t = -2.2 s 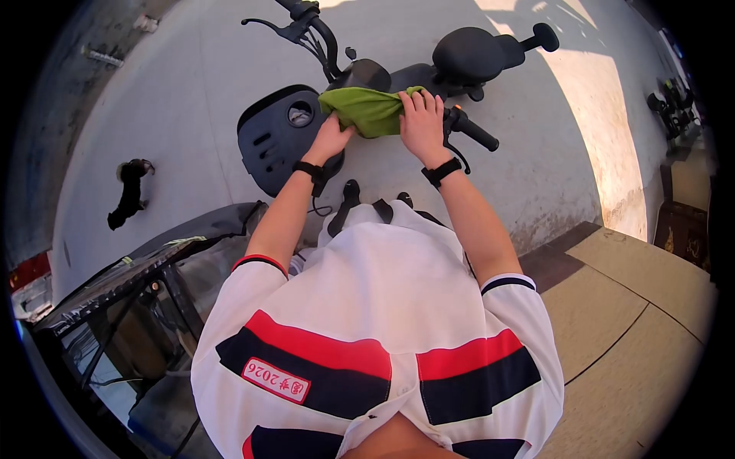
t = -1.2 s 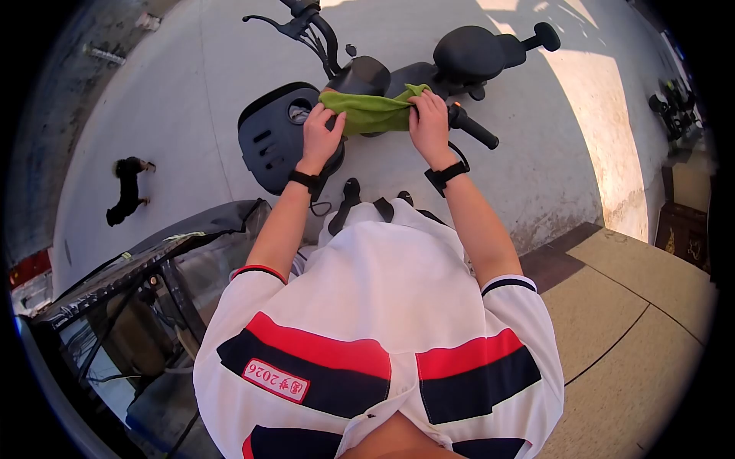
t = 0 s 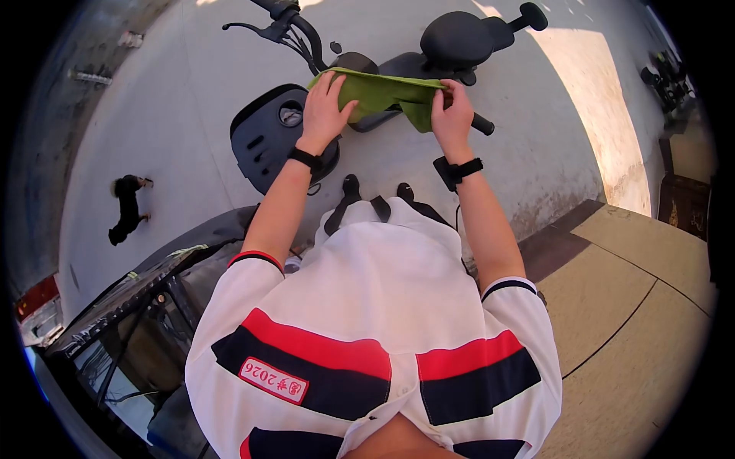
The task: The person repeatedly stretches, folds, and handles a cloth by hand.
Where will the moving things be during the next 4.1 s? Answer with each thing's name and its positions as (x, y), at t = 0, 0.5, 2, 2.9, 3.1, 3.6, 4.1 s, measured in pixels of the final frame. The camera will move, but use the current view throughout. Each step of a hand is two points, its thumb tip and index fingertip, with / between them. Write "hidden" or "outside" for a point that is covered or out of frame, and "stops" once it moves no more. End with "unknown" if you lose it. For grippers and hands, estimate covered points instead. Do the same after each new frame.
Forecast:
green cloth: (386, 94) (347, 93) (333, 85) (332, 88) (333, 86) (335, 85) (345, 79)
left hand: (353, 100)/(342, 76) (329, 103)/(314, 91) (338, 108)/(322, 73) (321, 107)/(320, 75) (330, 101)/(325, 76) (342, 110)/(314, 85) (348, 110)/(315, 88)
right hand: (436, 91)/(443, 82) (371, 94)/(368, 74) (331, 93)/(337, 65) (340, 81)/(354, 63) (336, 79)/(352, 58) (333, 74)/(347, 52) (341, 93)/(340, 71)

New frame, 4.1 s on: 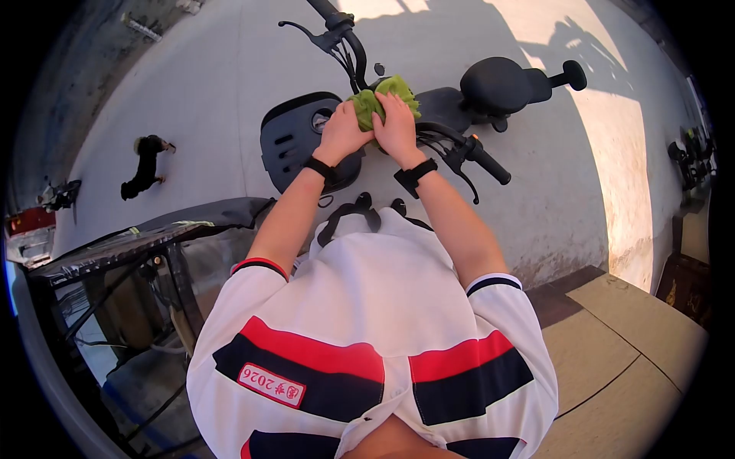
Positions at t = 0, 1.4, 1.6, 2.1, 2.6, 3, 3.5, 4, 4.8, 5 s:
left hand: (377, 132)/(351, 103) (361, 110)/(360, 103) (363, 112)/(358, 104) (365, 133)/(368, 109) (363, 122)/(365, 98) (361, 118)/(357, 95) (364, 111)/(357, 94) (364, 106)/(352, 100) (365, 107)/(356, 97) (365, 113)/(357, 97)
right hand: (374, 114)/(379, 93) (367, 103)/(379, 83) (370, 100)/(391, 83) (387, 120)/(399, 104) (381, 126)/(381, 105) (372, 108)/(383, 87) (372, 95)/(392, 78) (376, 87)/(402, 78) (376, 110)/(384, 95) (375, 110)/(385, 95)

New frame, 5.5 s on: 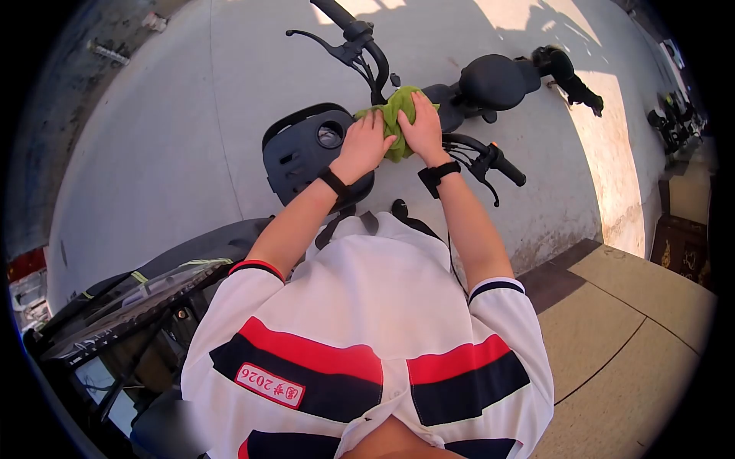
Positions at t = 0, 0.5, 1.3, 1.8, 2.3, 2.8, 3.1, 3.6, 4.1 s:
green cloth: (395, 118) (397, 117) (399, 124) (402, 125) (425, 143) (455, 151) (452, 148) (436, 140) (440, 142)
left hand: (393, 138)/(378, 110) (394, 133)/(380, 109) (384, 148)/(387, 125) (391, 156)/(393, 136) (405, 148)/(410, 117) (431, 145)/(435, 115) (424, 142)/(426, 111) (412, 142)/(407, 103) (412, 143)/(419, 113)
right hand: (399, 113)/(414, 94) (399, 113)/(403, 101) (405, 132)/(415, 112) (411, 130)/(421, 110) (455, 136)/(465, 127) (502, 159)/(511, 152) (494, 153)/(503, 144) (466, 139)/(474, 132) (457, 142)/(461, 131)

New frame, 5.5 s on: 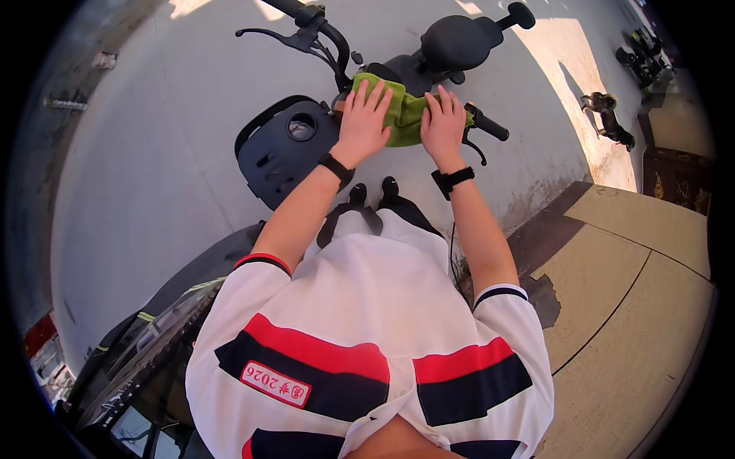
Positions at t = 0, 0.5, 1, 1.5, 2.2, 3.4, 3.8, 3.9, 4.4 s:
green cloth: (403, 115) (418, 114) (441, 118) (476, 132) (462, 121) (482, 151) (487, 145) (484, 144) (478, 138)
left hand: (386, 128)/(391, 91) (388, 123)/(392, 96) (405, 113)/(405, 98) (450, 123)/(451, 100) (442, 125)/(441, 95) (473, 129)/(483, 113) (463, 125)/(469, 118) (456, 126)/(462, 117) (458, 130)/(460, 114)
right hand: (427, 110)/(429, 94) (459, 121)/(468, 103) (487, 126)/(499, 109) (510, 142)/(519, 128) (475, 135)/(493, 124) (504, 163)/(507, 160) (520, 151)/(520, 147) (514, 143)/(515, 137) (496, 146)/(503, 133)

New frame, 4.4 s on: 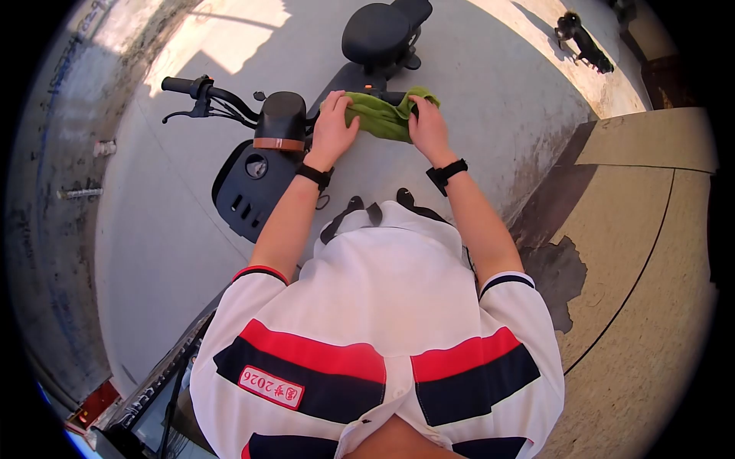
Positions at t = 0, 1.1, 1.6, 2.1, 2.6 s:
green cloth: (384, 116) (374, 122) (370, 136) (350, 138) (370, 133)
left hand: (356, 118)/(350, 102) (345, 119)/(343, 113) (335, 134)/(332, 128) (327, 141)/(323, 136) (335, 132)/(331, 125)
right hand: (412, 115)/(412, 99) (400, 135)/(405, 123) (406, 140)/(409, 127) (380, 133)/(380, 121) (411, 139)/(413, 130)

